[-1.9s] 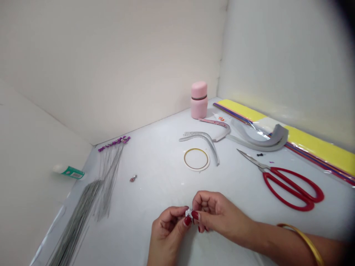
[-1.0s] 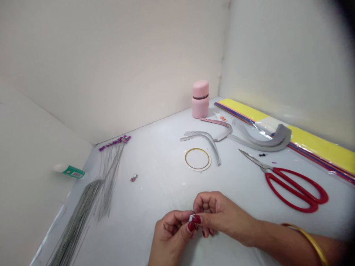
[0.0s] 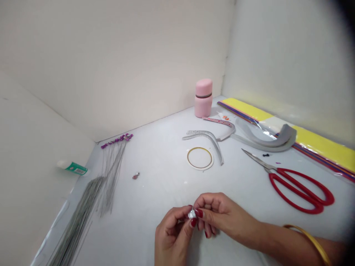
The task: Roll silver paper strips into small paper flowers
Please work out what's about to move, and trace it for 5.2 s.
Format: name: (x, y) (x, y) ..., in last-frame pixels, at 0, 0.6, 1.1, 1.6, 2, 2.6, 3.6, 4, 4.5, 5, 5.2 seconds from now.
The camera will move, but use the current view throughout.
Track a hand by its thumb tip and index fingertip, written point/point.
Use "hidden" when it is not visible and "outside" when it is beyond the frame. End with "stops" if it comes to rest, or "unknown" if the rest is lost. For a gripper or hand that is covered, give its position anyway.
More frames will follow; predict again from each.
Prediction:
small silver paper flower: (192, 214) (194, 219) (193, 213) (192, 216) (193, 219) (194, 218) (194, 223) (194, 221) (194, 224) (196, 223) (196, 221)
left hand: (195, 219)/(193, 210) (197, 221)/(198, 213) (191, 221)/(200, 218) (190, 223)/(198, 225) (188, 223)/(195, 231) (188, 221)/(195, 216) (186, 221)/(194, 226) (187, 218)/(194, 225) (187, 226)/(196, 224) (190, 222)/(194, 232) (189, 220)/(194, 223)
right hand: (194, 210)/(196, 217) (193, 218)/(199, 223) (197, 212)/(201, 223) (194, 216)/(201, 233) (194, 216)/(197, 231) (194, 212)/(196, 230) (194, 218)/(196, 229) (193, 213)/(196, 229) (193, 217)/(198, 233) (194, 214)/(198, 234) (194, 210)/(197, 229)

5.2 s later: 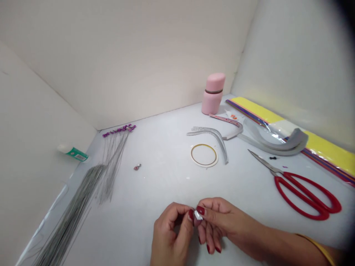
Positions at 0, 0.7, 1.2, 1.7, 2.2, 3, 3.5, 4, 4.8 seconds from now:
left hand: (190, 215)/(195, 218) (198, 221)/(200, 218) (198, 220)/(198, 213) (199, 217)/(196, 209) (198, 218)/(196, 217) (195, 215)/(200, 212) unknown
right hand: (197, 205)/(198, 224) (199, 216)/(207, 237) (200, 208)/(204, 230) (199, 211)/(207, 237) (197, 213)/(204, 237) (201, 208)/(203, 218) (201, 206)/(202, 218) (200, 212)/(203, 225) (199, 200)/(200, 212)

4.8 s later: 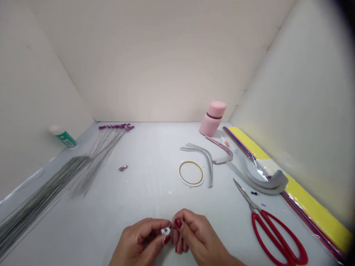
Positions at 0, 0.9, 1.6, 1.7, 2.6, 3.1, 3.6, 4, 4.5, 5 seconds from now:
left hand: (164, 235)/(169, 226) (164, 234)/(169, 226) (169, 241)/(173, 236) (170, 240)/(175, 235) unknown
right hand: (176, 218)/(173, 232) (172, 225)/(171, 241) (171, 230)/(174, 242) (171, 228)/(174, 241) (172, 233)/(163, 224) (173, 232)/(165, 230) (171, 224)/(171, 235) (171, 231)/(166, 234) (173, 234)/(164, 234) (172, 235)/(164, 235)

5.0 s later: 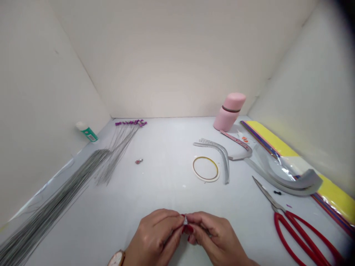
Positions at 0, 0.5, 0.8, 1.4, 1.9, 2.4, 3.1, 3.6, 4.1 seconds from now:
small silver paper flower: (185, 220) (185, 225) (185, 227) (185, 229) (186, 223) (188, 220) (186, 218) stops
left hand: (178, 226)/(188, 223) (178, 230)/(187, 232) (177, 233)/(187, 236) (177, 234)/(186, 243) (184, 230)/(188, 226) (182, 227)/(187, 214) (180, 228)/(188, 223) stops
right hand: (189, 225)/(181, 224) (189, 229)/(179, 232) (189, 231)/(180, 234) (190, 237)/(180, 234) (189, 220)/(187, 225) (191, 224)/(185, 226) (192, 222)/(182, 221) (190, 226)/(181, 226) (189, 224)/(180, 222)

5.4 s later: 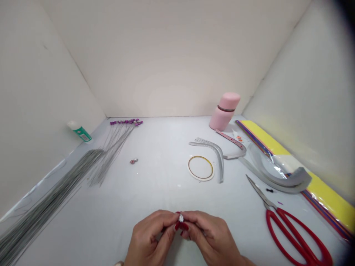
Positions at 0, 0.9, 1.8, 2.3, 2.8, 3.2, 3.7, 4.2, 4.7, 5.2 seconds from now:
left hand: (173, 226)/(185, 221) (174, 231)/(183, 229) (174, 231)/(181, 230) (177, 225)/(182, 230) (177, 221)/(184, 216) (173, 225)/(182, 222) (174, 229)/(181, 227) (173, 228)/(180, 229) (175, 228)/(183, 232) (177, 224)/(183, 218)
right hand: (185, 223)/(175, 220) (185, 228)/(174, 228) (186, 228)/(176, 228) (189, 229)/(176, 221) (185, 221)/(178, 217) (185, 223)/(178, 218) (184, 227)/(175, 223) (182, 228)/(175, 227) (185, 227)/(177, 226) (185, 225)/(179, 222)

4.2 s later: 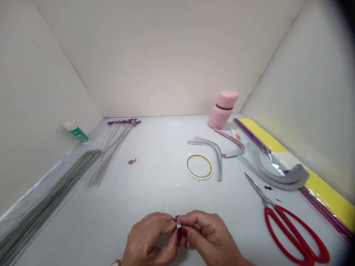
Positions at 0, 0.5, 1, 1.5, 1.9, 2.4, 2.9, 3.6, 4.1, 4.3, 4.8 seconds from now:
small silver paper flower: (179, 224) (180, 225) (180, 220) (180, 221) (179, 220) (179, 221) (180, 220) (181, 222) (180, 215) stops
left hand: (171, 229)/(178, 230) (173, 229)/(181, 232) (175, 225)/(181, 218) (174, 221)/(180, 222) (174, 229)/(182, 222) (172, 229)/(182, 223) (173, 231)/(182, 224) (171, 234)/(183, 227) (176, 225)/(184, 220) (175, 218)/(182, 218) (175, 223)/(180, 214)
right hand: (181, 228)/(174, 227) (183, 227)/(176, 226) (183, 225)/(177, 222) (183, 225)/(175, 224) (185, 224)/(177, 222) (185, 227)/(175, 222) (184, 225)/(175, 221) (184, 227)/(175, 223) (186, 221)/(176, 219) (183, 221)/(176, 216) (185, 220)/(178, 221)

